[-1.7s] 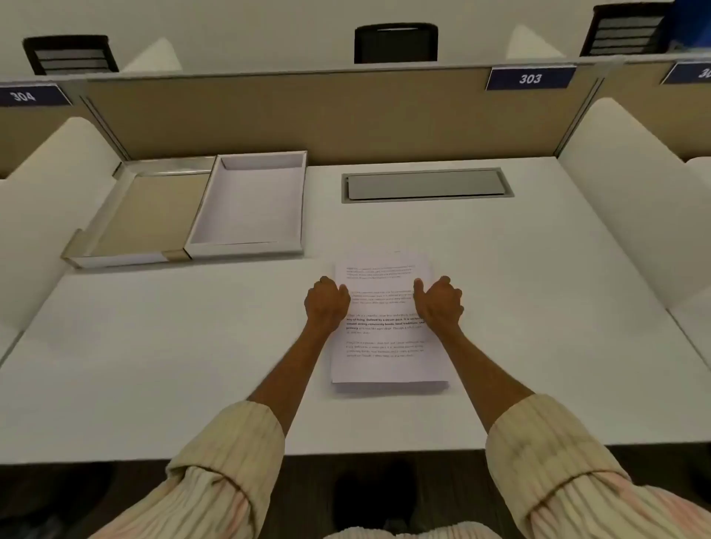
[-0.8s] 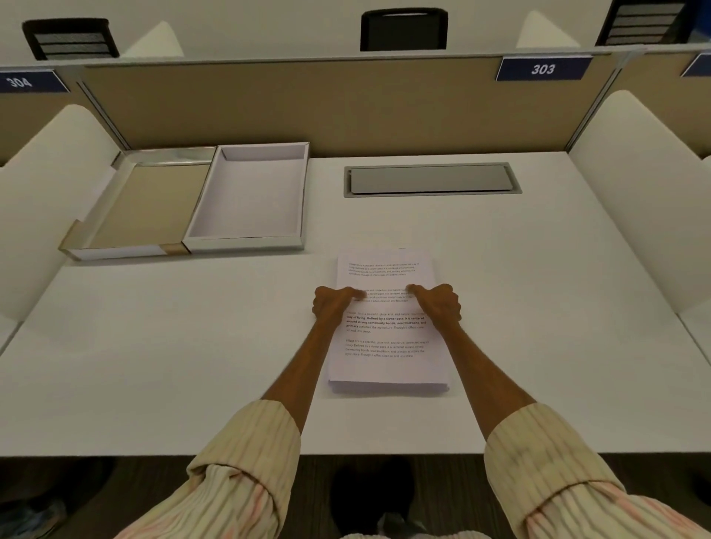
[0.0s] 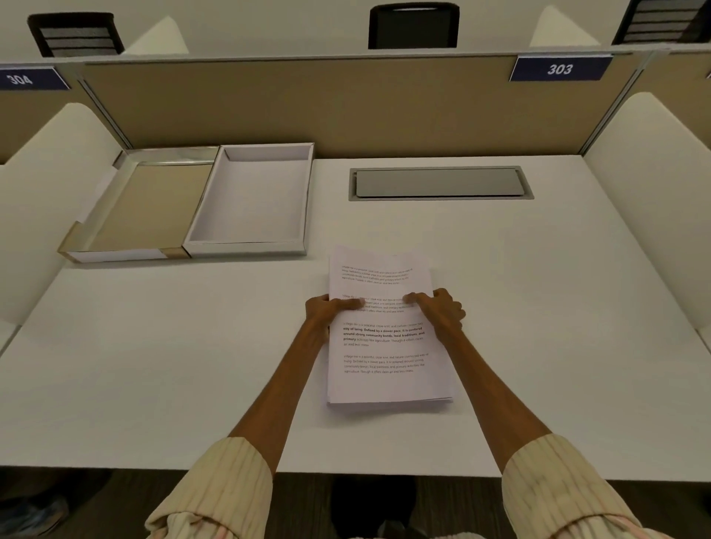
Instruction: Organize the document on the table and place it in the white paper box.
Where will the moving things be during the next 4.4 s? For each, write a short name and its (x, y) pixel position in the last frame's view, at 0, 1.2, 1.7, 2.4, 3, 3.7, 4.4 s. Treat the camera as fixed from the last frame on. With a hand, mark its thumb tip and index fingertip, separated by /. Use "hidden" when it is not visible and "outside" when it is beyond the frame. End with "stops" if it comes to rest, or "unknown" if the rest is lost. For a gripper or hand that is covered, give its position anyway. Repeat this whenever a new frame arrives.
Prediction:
stack of printed paper: (386, 325) (376, 272) (373, 278) (368, 282) (373, 280) (319, 246) (246, 187)
left hand: (366, 308)/(355, 302) (355, 261)/(341, 231) (318, 199)/(311, 206) (290, 211)/(320, 225) (352, 285)/(336, 266) (296, 235)/(285, 239) (220, 175)/(224, 188)
right hand: (406, 298)/(432, 297) (413, 252)/(425, 230) (449, 204)/(438, 231) (460, 225)/(427, 226) (393, 276)/(403, 267) (344, 216)/(350, 229) (269, 170)/(283, 180)

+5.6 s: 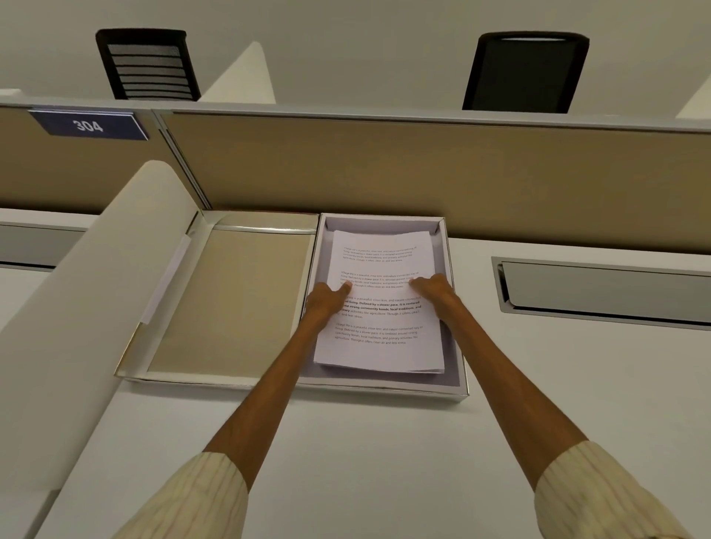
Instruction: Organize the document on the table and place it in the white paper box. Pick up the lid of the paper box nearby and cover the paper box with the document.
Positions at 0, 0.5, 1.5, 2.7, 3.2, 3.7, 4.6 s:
gold-edged box lid: (228, 298) (228, 298) (228, 298) (220, 295) (206, 268) (262, 248) (348, 263)
left hand: (350, 283)/(335, 292) (346, 295)/(336, 301) (234, 307)/(241, 297) (176, 345)/(99, 354) (185, 329)/(159, 333) (258, 303)/(204, 282) (295, 305)/(293, 324)
right hand: (414, 280)/(418, 285) (427, 287)/(436, 285) (309, 324)/(312, 302) (250, 381)/(232, 373) (236, 351)/(239, 336) (220, 184)/(262, 180) (380, 253)/(410, 233)

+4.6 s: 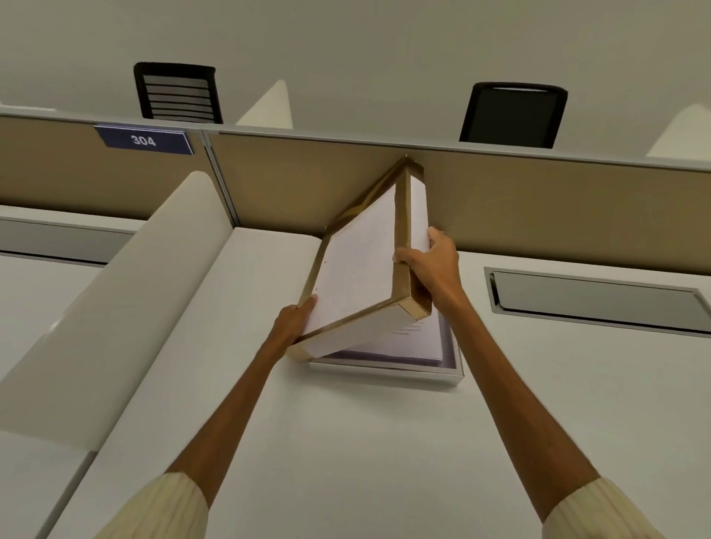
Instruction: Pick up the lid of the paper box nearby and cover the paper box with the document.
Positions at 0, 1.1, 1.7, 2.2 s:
gold-edged box lid: (362, 262) (390, 295) (390, 299) (388, 301)
left hand: (315, 296)/(311, 315) (340, 312)/(319, 309) (336, 320)/(317, 312) (321, 270)/(328, 282)
right hand: (394, 248)/(418, 235) (450, 308)/(446, 315) (434, 318)/(458, 301) (456, 269)/(462, 270)

